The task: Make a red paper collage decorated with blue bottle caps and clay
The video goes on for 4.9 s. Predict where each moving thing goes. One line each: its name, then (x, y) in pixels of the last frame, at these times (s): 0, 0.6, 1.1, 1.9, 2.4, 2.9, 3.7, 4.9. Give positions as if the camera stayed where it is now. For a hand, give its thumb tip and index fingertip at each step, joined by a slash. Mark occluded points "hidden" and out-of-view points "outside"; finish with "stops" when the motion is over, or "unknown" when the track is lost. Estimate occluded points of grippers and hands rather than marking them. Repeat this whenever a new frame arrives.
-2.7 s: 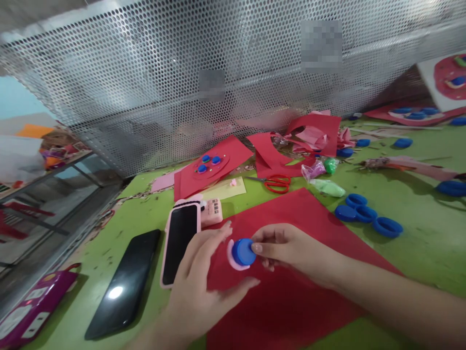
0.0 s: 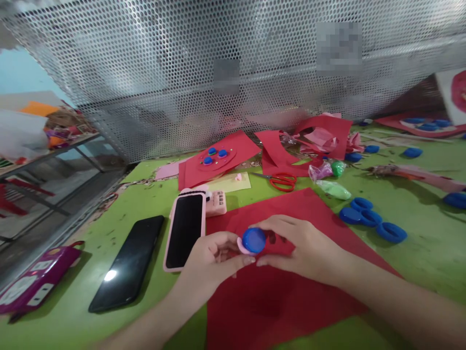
blue bottle cap with pink clay rim: (253, 240) (255, 239) (256, 254) (256, 255) (255, 262) (257, 257) (258, 258) (262, 235)
left hand: (256, 261)/(250, 254) (241, 245)/(244, 228) (241, 246)/(250, 230) (241, 241)/(242, 233) (244, 243)/(229, 268) (257, 261)/(248, 260) (258, 275)/(249, 235) (270, 239)/(261, 228)
right hand: (257, 261)/(253, 235) (254, 244)/(258, 243) (257, 254)/(258, 254) (258, 260)/(259, 254) (259, 271)/(259, 259) (256, 264)/(260, 259) (258, 264)/(265, 258) (272, 262)/(278, 240)

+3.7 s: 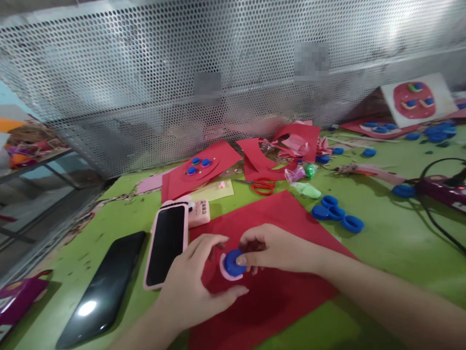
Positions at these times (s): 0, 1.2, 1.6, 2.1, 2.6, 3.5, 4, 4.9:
blue bottle cap with pink clay rim: (234, 263) (241, 241) (244, 242) (246, 245) (225, 229) (236, 240) (237, 246) (238, 236)
left hand: (237, 280)/(227, 243) (245, 244)/(239, 235) (248, 242)/(241, 240) (248, 243)/(241, 242) (225, 236)/(222, 220) (244, 265)/(233, 233) (244, 276)/(233, 241) (234, 258)/(222, 224)
right hand: (232, 270)/(241, 263) (248, 266)/(255, 244) (242, 270)/(244, 238) (243, 266)/(243, 243) (341, 150)/(341, 145) (239, 239)/(237, 236) (246, 250)/(240, 237) (253, 236)/(246, 238)

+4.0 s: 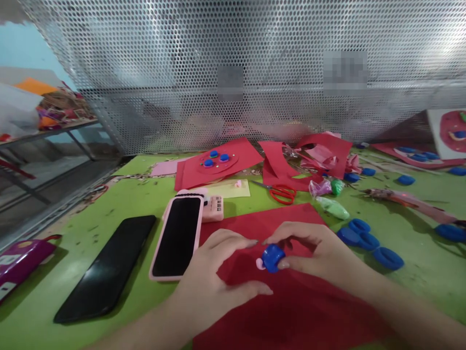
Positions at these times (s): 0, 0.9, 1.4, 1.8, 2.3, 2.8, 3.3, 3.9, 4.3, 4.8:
blue bottle cap with pink clay rim: (272, 258) (269, 245) (275, 249) (276, 251) (273, 206) (251, 199) stops
left hand: (268, 291)/(257, 247) (254, 266)/(243, 226) (245, 258)/(248, 253) (242, 265)/(247, 262) (248, 269)/(253, 274) (258, 294)/(243, 294) (152, 242)/(138, 219) (161, 223)/(178, 227) (147, 230)/(167, 226) (143, 240)/(124, 226)
right hand: (274, 263)/(267, 246) (279, 247)/(272, 248) (275, 244)/(274, 243) (276, 248)/(274, 246) (272, 203)/(274, 205) (251, 190)/(254, 191) (200, 238)/(204, 247) (165, 299)/(183, 241) (191, 249)/(193, 238) (196, 250)/(195, 241)

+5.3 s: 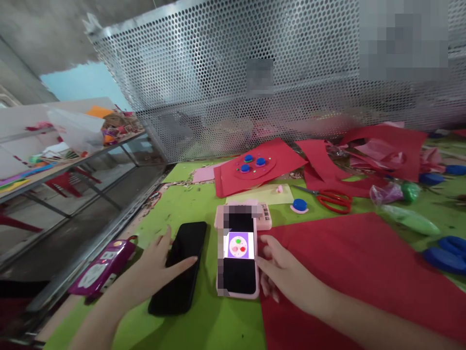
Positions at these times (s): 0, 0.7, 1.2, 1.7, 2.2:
left hand: (184, 259)/(173, 232) (166, 265)/(157, 233) (174, 267)/(164, 233) (176, 270)/(164, 234) (176, 264)/(165, 231)

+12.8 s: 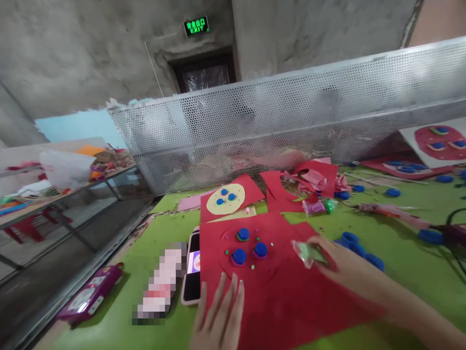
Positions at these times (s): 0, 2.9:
bag of light green clay: (309, 253) (333, 286)
right hand: (315, 255)/(306, 242) (346, 285)/(324, 256)

